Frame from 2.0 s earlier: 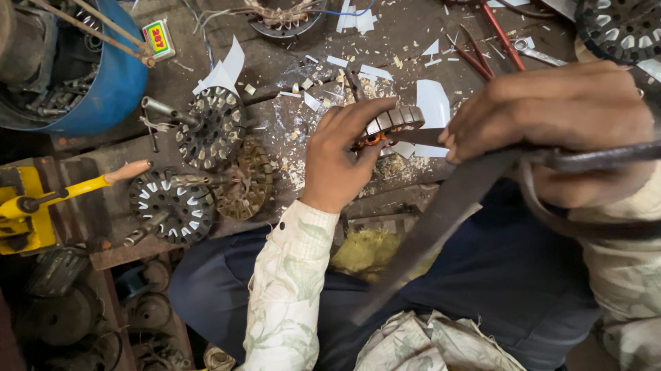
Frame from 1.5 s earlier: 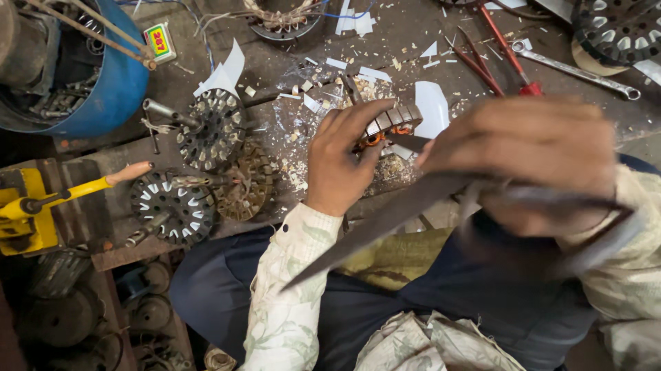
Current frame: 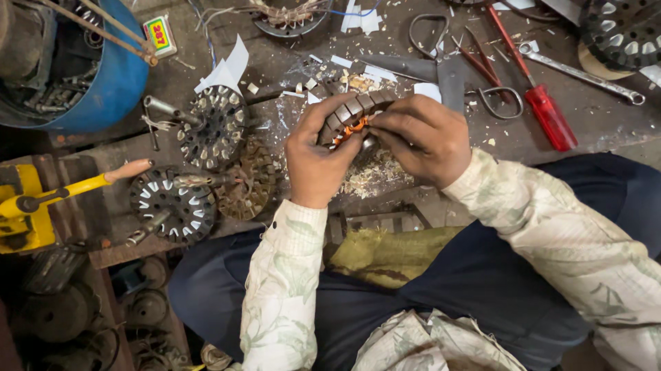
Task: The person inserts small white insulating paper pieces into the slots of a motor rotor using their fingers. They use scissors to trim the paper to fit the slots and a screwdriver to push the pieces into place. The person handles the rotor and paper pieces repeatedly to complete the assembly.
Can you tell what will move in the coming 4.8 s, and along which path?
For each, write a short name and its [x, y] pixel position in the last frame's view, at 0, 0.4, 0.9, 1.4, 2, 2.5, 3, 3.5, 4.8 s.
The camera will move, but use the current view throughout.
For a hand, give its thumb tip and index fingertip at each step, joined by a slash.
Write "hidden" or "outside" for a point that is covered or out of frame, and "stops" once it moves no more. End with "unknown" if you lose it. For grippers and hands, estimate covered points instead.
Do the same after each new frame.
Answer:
motor rotor with orange copper windings: [351, 116] [352, 121] [368, 113] [377, 123] [414, 144] stops
large steel scissors: [448, 74] [448, 74] [448, 74] [463, 77] [505, 60] [500, 155] [453, 195] [550, 171] [476, 175]
short white paper strip: [410, 153] [410, 153] [410, 153] [410, 153] [410, 153] [410, 153] [410, 153] [402, 149] [499, 90]
left hand: [357, 132]/[348, 96] [360, 137]/[348, 96] [354, 133]/[358, 120] [352, 116]/[350, 105] [322, 148]/[311, 134] [501, 241]/[462, 166] [473, 212]/[467, 184] [448, 201]/[438, 158] [452, 119]/[442, 103]
right hand: [378, 134]/[378, 117] [386, 133]/[377, 118] [383, 130]/[382, 115] [463, 92]/[460, 51] [514, 75]/[522, 24] [523, 191]/[504, 172] [511, 213]/[452, 205] [535, 212]/[523, 163] [486, 237]/[462, 182]

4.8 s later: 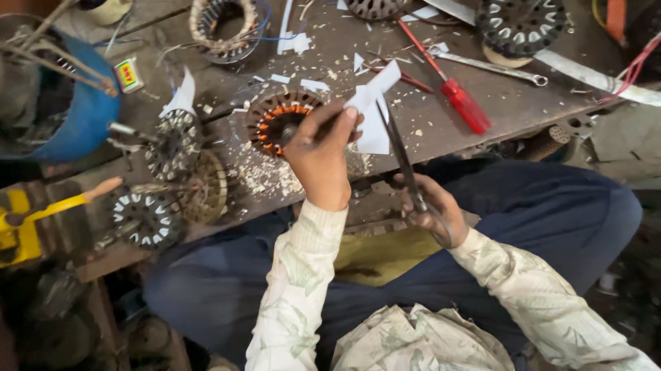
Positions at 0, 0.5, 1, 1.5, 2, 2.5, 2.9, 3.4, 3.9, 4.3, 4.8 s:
large steel scissors: [404, 165] [395, 172] [395, 174] [394, 170] [393, 173] [394, 172] [393, 172] [393, 169] [414, 112] [396, 89] [375, 94]
small white insulating paper piece: hidden hidden hidden [363, 131] [360, 137] [360, 133] [362, 135] [362, 135] [283, 121] [288, 133] [335, 169]
short white paper strip: [376, 86] [391, 114] stops
left hand: [351, 116]/[344, 105] [360, 135]/[356, 127] [361, 137]/[357, 127] [361, 137]/[357, 128] [358, 139]/[346, 123] [358, 138]/[348, 124] [358, 141]/[353, 132] [357, 142]/[354, 132] [279, 129]/[277, 112] [283, 144]/[279, 136] [331, 173]/[331, 167]
right hand: [421, 218]/[404, 176] [399, 223]/[393, 181] [401, 225]/[395, 182] [400, 221]/[393, 182] [408, 227]/[392, 183] [412, 226]/[392, 183] [404, 228]/[393, 183] [403, 225]/[393, 185] [421, 145]/[433, 111] [417, 116]/[410, 87] [341, 169]/[339, 157]

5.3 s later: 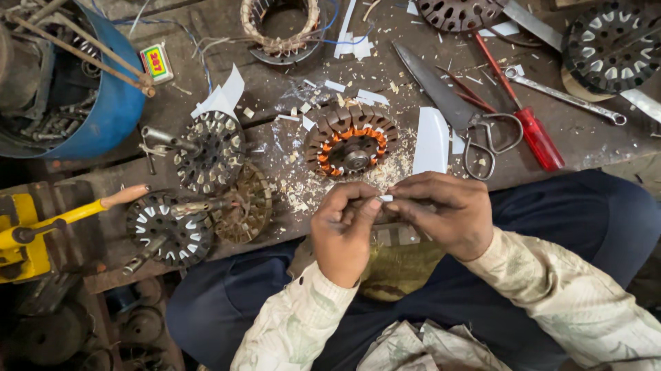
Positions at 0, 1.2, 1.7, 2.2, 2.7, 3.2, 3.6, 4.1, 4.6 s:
motor rotor with orange copper windings: [351, 143] [351, 143] [351, 143] [351, 143] [355, 135] [365, 158] [372, 147] [368, 153] [369, 156]
small white insulating paper piece: [386, 198] [394, 190] [390, 197] [393, 196] [385, 181] [376, 164] [379, 162] stops
left hand: [376, 201]/[374, 193] [386, 198]/[386, 187] [382, 197]/[380, 193] [381, 202]/[383, 189] [356, 136]/[332, 103] [363, 173]/[358, 144] [362, 170]/[357, 153] [350, 180]/[368, 162] [359, 184]/[371, 168]
right hand: [397, 208]/[398, 193] [404, 204]/[402, 191] [399, 206]/[403, 193] [405, 203]/[407, 192] [413, 175]/[413, 168] [392, 179]/[381, 167] [396, 177]/[387, 164] [393, 170]/[391, 166] [395, 169]/[394, 165]

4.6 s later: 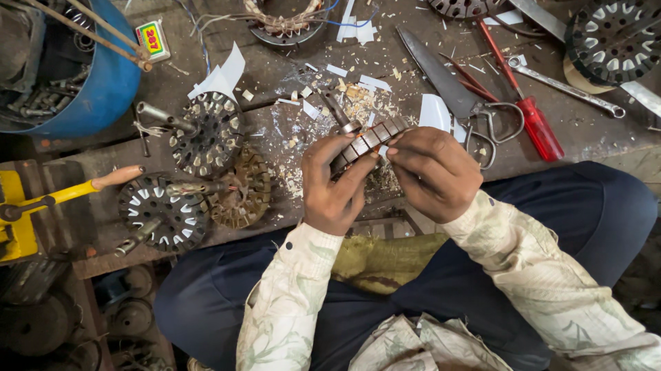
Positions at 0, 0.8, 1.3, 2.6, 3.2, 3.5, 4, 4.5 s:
motor rotor with orange copper windings: [369, 143] [368, 147] [369, 148] [371, 149] [370, 143] [370, 136] [357, 132] [351, 139]
small white insulating paper piece: [383, 150] [384, 153] [384, 151] hidden [381, 148] [373, 145] [361, 140] [358, 146]
left hand: [357, 172]/[371, 155] [362, 171]/[375, 157] [364, 177]/[377, 160] [374, 173]/[379, 159] [363, 162]/[359, 134] [359, 162]/[360, 132] [363, 148]/[339, 126] [362, 152]/[340, 135]
right hand: [395, 156]/[395, 151] [396, 160]/[396, 154] [400, 167]/[395, 152] [401, 169]/[393, 153] [405, 164]/[389, 149] [400, 163]/[383, 147] [372, 150]/[373, 110] [369, 151]/[371, 118]

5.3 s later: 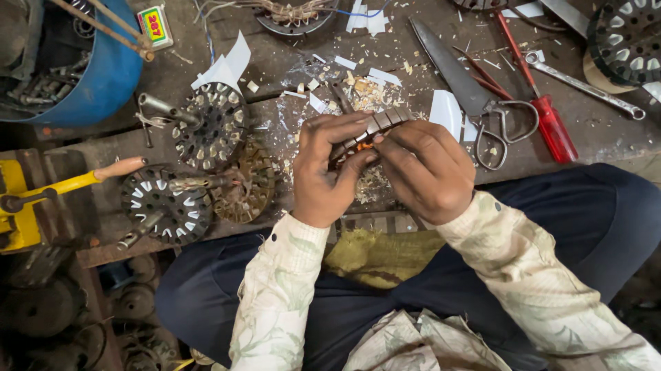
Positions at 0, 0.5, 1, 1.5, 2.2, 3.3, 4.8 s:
motor rotor with orange copper windings: [369, 130] [369, 128] [351, 129] [328, 130] [352, 146] [353, 132] [351, 152]
small white insulating paper piece: [381, 147] [391, 150] [378, 171] [382, 157] [376, 164] [373, 157] [366, 160]
left hand: [372, 152]/[362, 127] [362, 144]/[352, 118] [337, 146]/[340, 114] [345, 155]/[319, 108] [362, 166]/[350, 110] [339, 154]/[343, 141] [353, 170]/[357, 161]
right hand: [387, 154]/[384, 135] [407, 157]/[409, 148] [390, 177]/[391, 167] [391, 162]/[392, 147] [382, 167]/[377, 150] [379, 160]/[370, 140] [377, 170]/[379, 159]

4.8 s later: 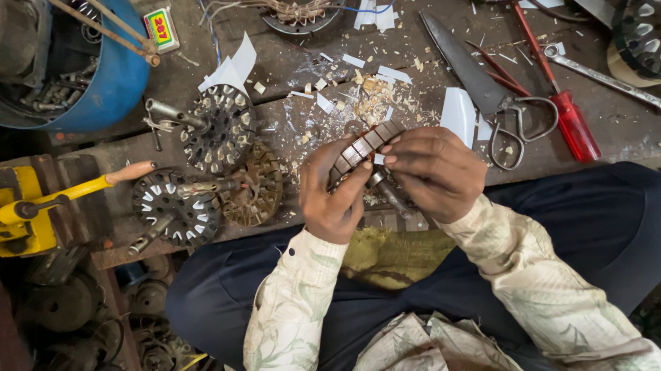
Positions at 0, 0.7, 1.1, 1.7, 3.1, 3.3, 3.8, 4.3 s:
motor rotor with orange copper windings: [364, 150] [368, 151] [370, 150] [372, 145] [360, 143] [367, 130] [372, 134] [370, 134]
small white insulating paper piece: [379, 159] [380, 156] hidden hidden [370, 151] [371, 138] [379, 142] [379, 143]
left hand: [365, 168]/[369, 160] [364, 173]/[374, 161] [374, 168]/[373, 166] [365, 168]/[376, 160] [368, 158]/[337, 140] [355, 149]/[338, 127] [365, 154]/[355, 131] [363, 152]/[351, 132]
right hand: [390, 169]/[393, 158] [395, 169]/[390, 155] [394, 178]/[388, 157] [411, 172]/[392, 151] [378, 160]/[389, 125] [384, 159]/[382, 146] [387, 154]/[391, 146] [389, 160]/[392, 151]

